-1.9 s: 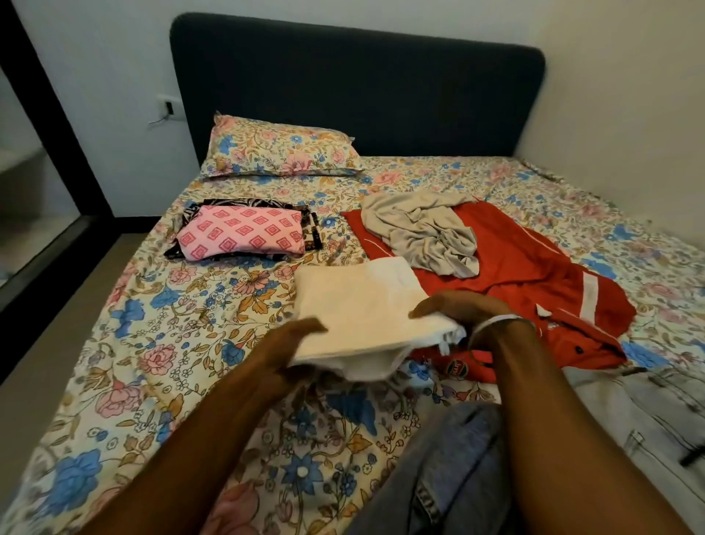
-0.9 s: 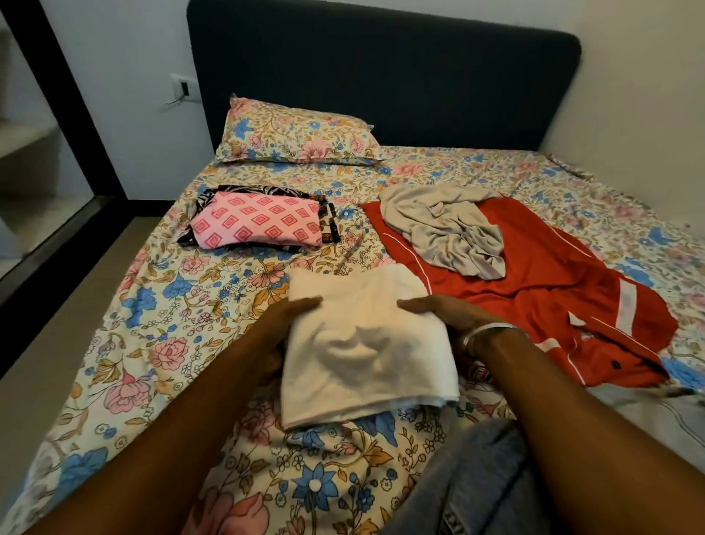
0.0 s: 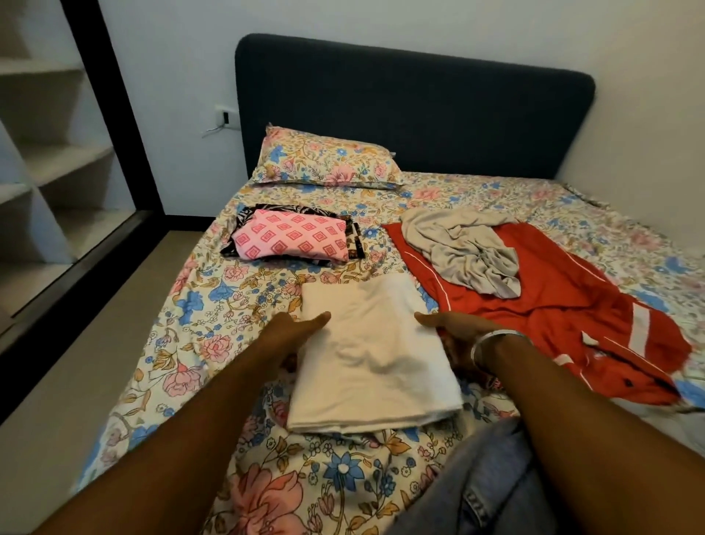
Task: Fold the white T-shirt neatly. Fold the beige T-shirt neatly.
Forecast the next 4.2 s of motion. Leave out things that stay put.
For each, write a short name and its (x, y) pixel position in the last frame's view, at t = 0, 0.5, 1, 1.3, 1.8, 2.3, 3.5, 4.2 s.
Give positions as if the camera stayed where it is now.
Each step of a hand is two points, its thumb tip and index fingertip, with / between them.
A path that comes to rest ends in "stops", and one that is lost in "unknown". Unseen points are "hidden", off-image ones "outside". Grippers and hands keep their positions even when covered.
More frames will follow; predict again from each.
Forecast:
white T-shirt: (371, 351) (315, 277) (293, 243) (295, 238) stops
beige T-shirt: (463, 247) (463, 247) (463, 247) (463, 247) (465, 247) (462, 243) (326, 302) (310, 306)
left hand: (328, 315)/(304, 338) (292, 237)/(291, 233) (287, 246)/(277, 228) (286, 253)/(273, 231) (423, 250)/(415, 241) (463, 273)/(458, 271) (267, 326)/(260, 273) (201, 289)/(157, 239)
right hand: (414, 320)/(414, 336) (351, 237)/(347, 208) (308, 262)/(323, 239) (315, 262)/(331, 237) (463, 276)/(475, 273) (475, 274)/(472, 276) (298, 288)/(292, 286) (315, 324)/(316, 316)

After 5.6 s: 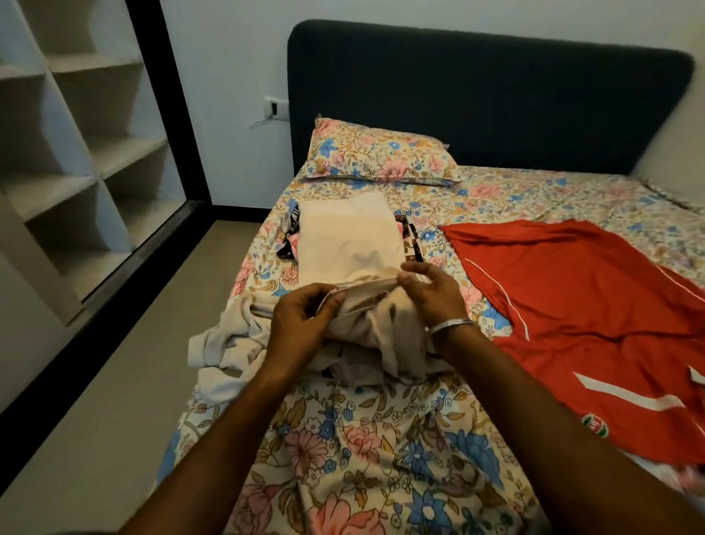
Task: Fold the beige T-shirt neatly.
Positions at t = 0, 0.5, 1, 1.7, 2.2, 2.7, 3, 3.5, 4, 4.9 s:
beige T-shirt: (347, 331) (336, 330) (336, 337) (341, 338) (345, 344) (362, 349) (378, 360) (475, 321) (505, 326) (376, 248)
left hand: (341, 295)/(345, 294) (331, 284)/(336, 272) (327, 299)/(351, 278) (346, 294)/(343, 278) (348, 300)/(347, 298) (366, 284)/(364, 281) (385, 270)/(369, 274) (376, 361)/(401, 357) (372, 369)/(375, 372) (131, 47)/(142, 35)
right hand: (401, 275)/(402, 268) (356, 301)/(362, 286) (347, 298)/(350, 292) (358, 294)/(353, 291) (352, 299)/(354, 277) (372, 276)/(375, 274) (379, 268)/(383, 251) (571, 84)/(556, 96) (682, 83)/(656, 87) (681, 106)/(665, 105)

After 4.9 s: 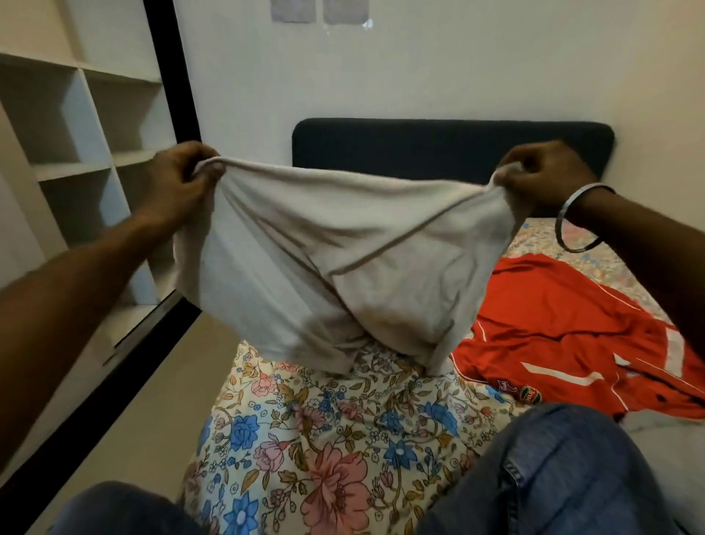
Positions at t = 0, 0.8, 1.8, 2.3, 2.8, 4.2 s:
beige T-shirt: (347, 259) (357, 176) (366, 273) (360, 376) (359, 371) (369, 372)
left hand: (218, 161)/(222, 155) (154, 56)/(147, 57) (230, 281)/(243, 268) (244, 478)/(251, 472) (299, 401)/(302, 402) (328, 270)/(328, 271)
right hand: (500, 171)/(496, 171) (608, 85)/(600, 67) (550, 247)/(549, 246) unknown

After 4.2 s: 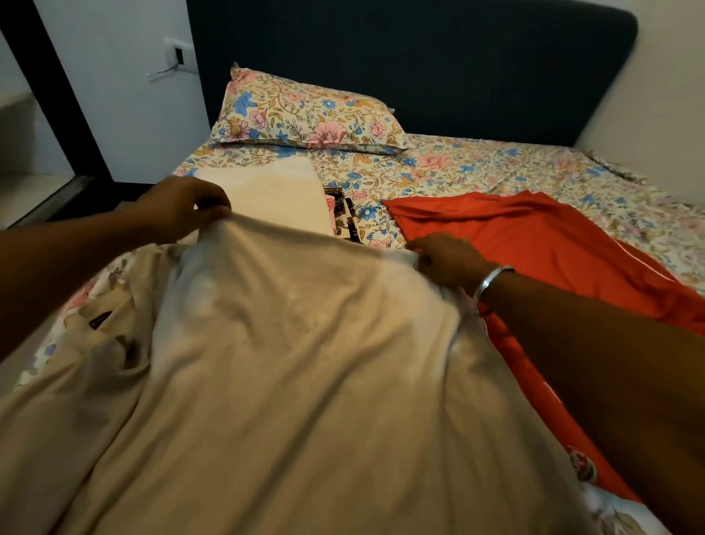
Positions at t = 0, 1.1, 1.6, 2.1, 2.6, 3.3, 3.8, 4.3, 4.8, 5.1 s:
beige T-shirt: (303, 381) (315, 509) outside outside (249, 373) (294, 244) (292, 425) (295, 393) (286, 393) (300, 393)
right hand: (417, 266)/(410, 246) (606, 501)/(626, 498) unknown

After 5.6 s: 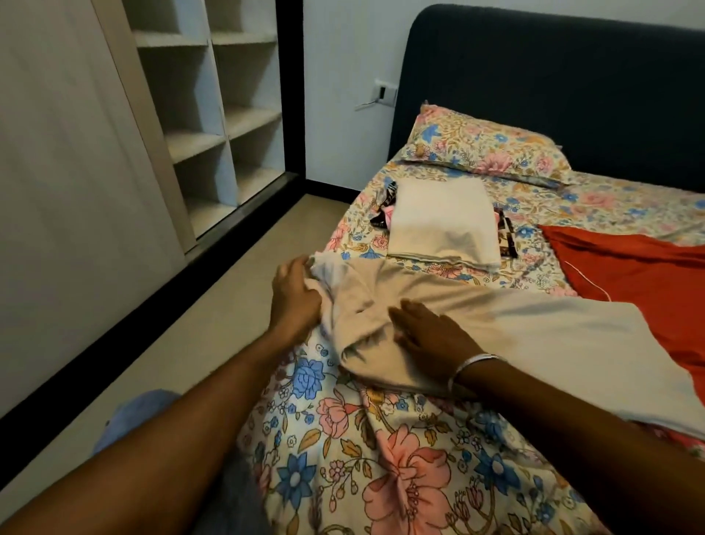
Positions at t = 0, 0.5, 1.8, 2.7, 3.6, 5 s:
beige T-shirt: (485, 336) (473, 334) (489, 343) (501, 348) (492, 339) (473, 344)
left hand: (314, 287)/(311, 256) (332, 285)/(312, 243) (312, 285)/(292, 265) (322, 305)/(336, 289) (363, 358)/(364, 342) (279, 329)/(284, 309)
right hand: (395, 331)/(392, 301) (360, 312)/(360, 281) (345, 288)/(346, 283) (322, 359)/(317, 315) (360, 376)/(367, 359) (324, 357)/(344, 366)

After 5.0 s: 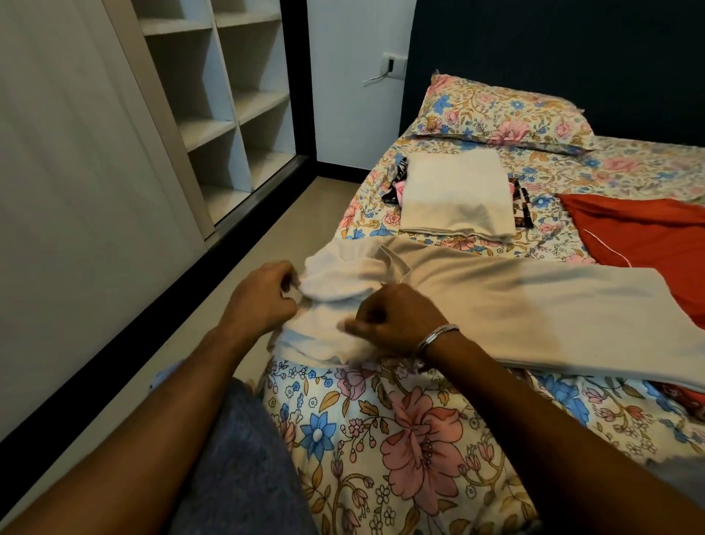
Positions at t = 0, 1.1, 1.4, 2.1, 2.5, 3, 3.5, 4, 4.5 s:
beige T-shirt: (485, 309) (480, 309) (470, 309) (450, 310) (433, 304) (430, 308) (466, 290) (477, 303) (457, 307)
left hand: (297, 301)/(301, 282) (317, 272)/(292, 274) (299, 292)/(300, 278) (311, 266)/(303, 277) (309, 229)/(332, 236) (314, 245)/(308, 242) (427, 338)/(427, 309) (394, 362)/(408, 347) (390, 306)/(378, 274)
right hand: (340, 324)/(359, 333) (311, 344)/(322, 315) (332, 333)/(340, 285) (383, 260)/(371, 250) (380, 241)/(390, 241) (411, 228)/(417, 235) (454, 354)/(448, 322) (550, 365)/(543, 343) (500, 301)/(510, 278)

